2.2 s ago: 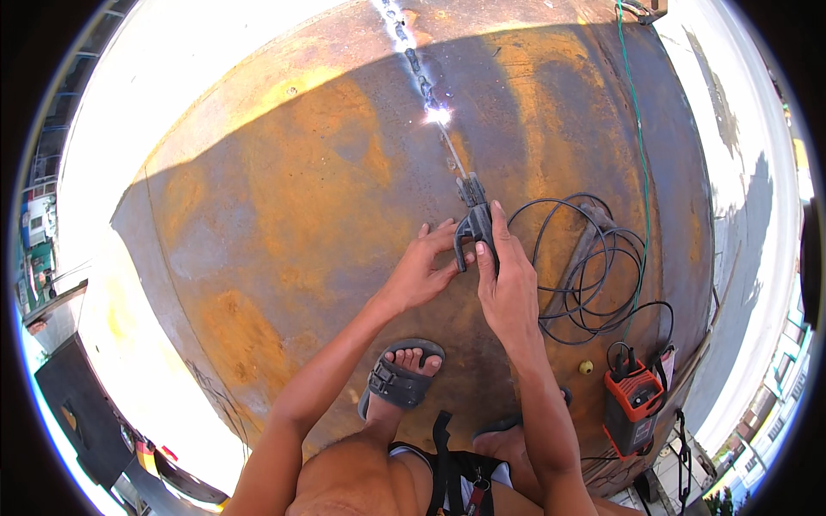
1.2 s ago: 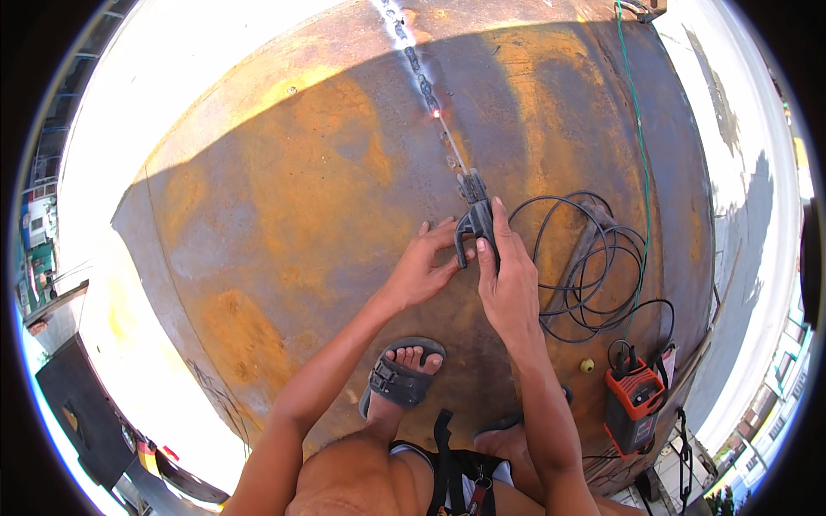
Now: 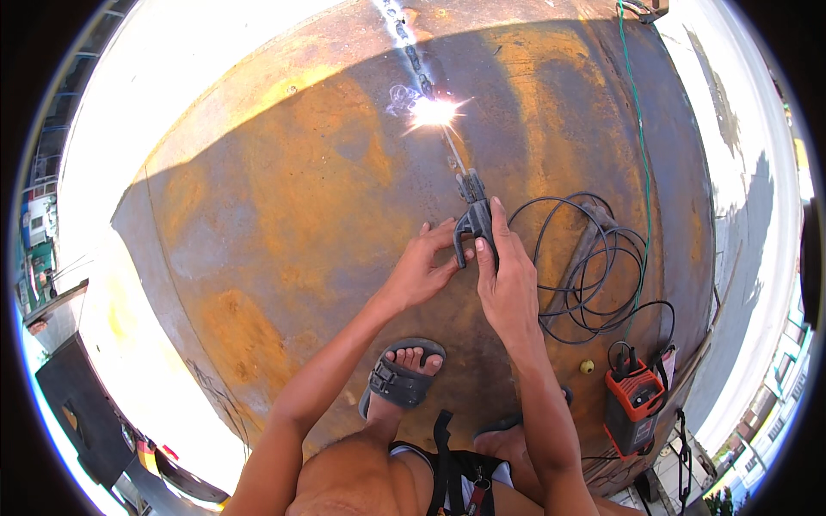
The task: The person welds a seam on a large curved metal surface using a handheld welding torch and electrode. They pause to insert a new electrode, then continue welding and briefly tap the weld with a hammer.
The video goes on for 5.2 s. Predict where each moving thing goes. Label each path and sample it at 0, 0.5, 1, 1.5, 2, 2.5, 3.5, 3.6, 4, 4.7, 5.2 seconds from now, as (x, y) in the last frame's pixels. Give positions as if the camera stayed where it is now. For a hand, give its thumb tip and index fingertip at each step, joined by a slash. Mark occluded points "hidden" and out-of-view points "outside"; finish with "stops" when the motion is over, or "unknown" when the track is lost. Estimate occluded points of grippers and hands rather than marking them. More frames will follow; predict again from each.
black electrode holder with welding rod: (478, 217) (486, 220) (483, 225) (482, 226) (464, 238) (337, 247) (346, 240) (342, 240) (328, 226) (294, 268) (333, 343)
ball-peen hammer: (581, 249) (581, 249) (581, 249) (581, 249) (581, 249) (581, 249) (523, 211) (520, 177) (571, 173) (542, 166) (513, 177)
coiled black welding cable: (589, 268) (589, 268) (589, 268) (589, 268) (589, 268) (589, 268) (557, 223) (561, 198) (568, 178) (579, 187) (583, 206)
right hand: (480, 242)/(496, 197) (487, 247)/(508, 202) (485, 251)/(504, 208) (484, 253)/(504, 210) (468, 276)/(486, 235) (590, 270)/(593, 267) (543, 279)/(560, 242) (553, 252)/(564, 218) (602, 230)/(609, 231) (571, 182)/(540, 210) (503, 211)/(544, 212)

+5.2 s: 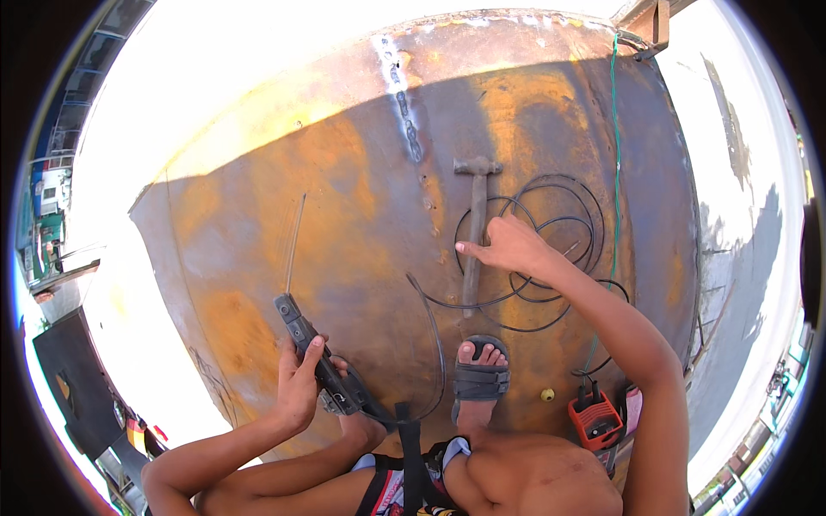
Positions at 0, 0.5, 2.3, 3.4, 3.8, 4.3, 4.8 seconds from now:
black electrode holder with welding rod: (312, 348) (342, 360) (367, 327) (368, 321) (372, 312) (361, 315) (363, 310)
ball-peen hammer: (476, 222) (464, 157) (469, 148) (453, 134) (465, 125) (465, 132) (440, 88)
coiled black welding cable: (539, 252) (514, 264) stops
left hand: (313, 336)/(313, 332) (344, 346)/(340, 337) (366, 313)/(369, 311) (365, 308)/(370, 307) (368, 297)/(370, 299) (360, 299)/(364, 298) (358, 295)/(363, 294)
right hand: (469, 249)/(508, 252) (467, 168)/(475, 179) (474, 169)/(493, 193) (457, 147)/(477, 167) (458, 144)/(476, 167) (476, 138)/(482, 167) (446, 112)/(456, 134)

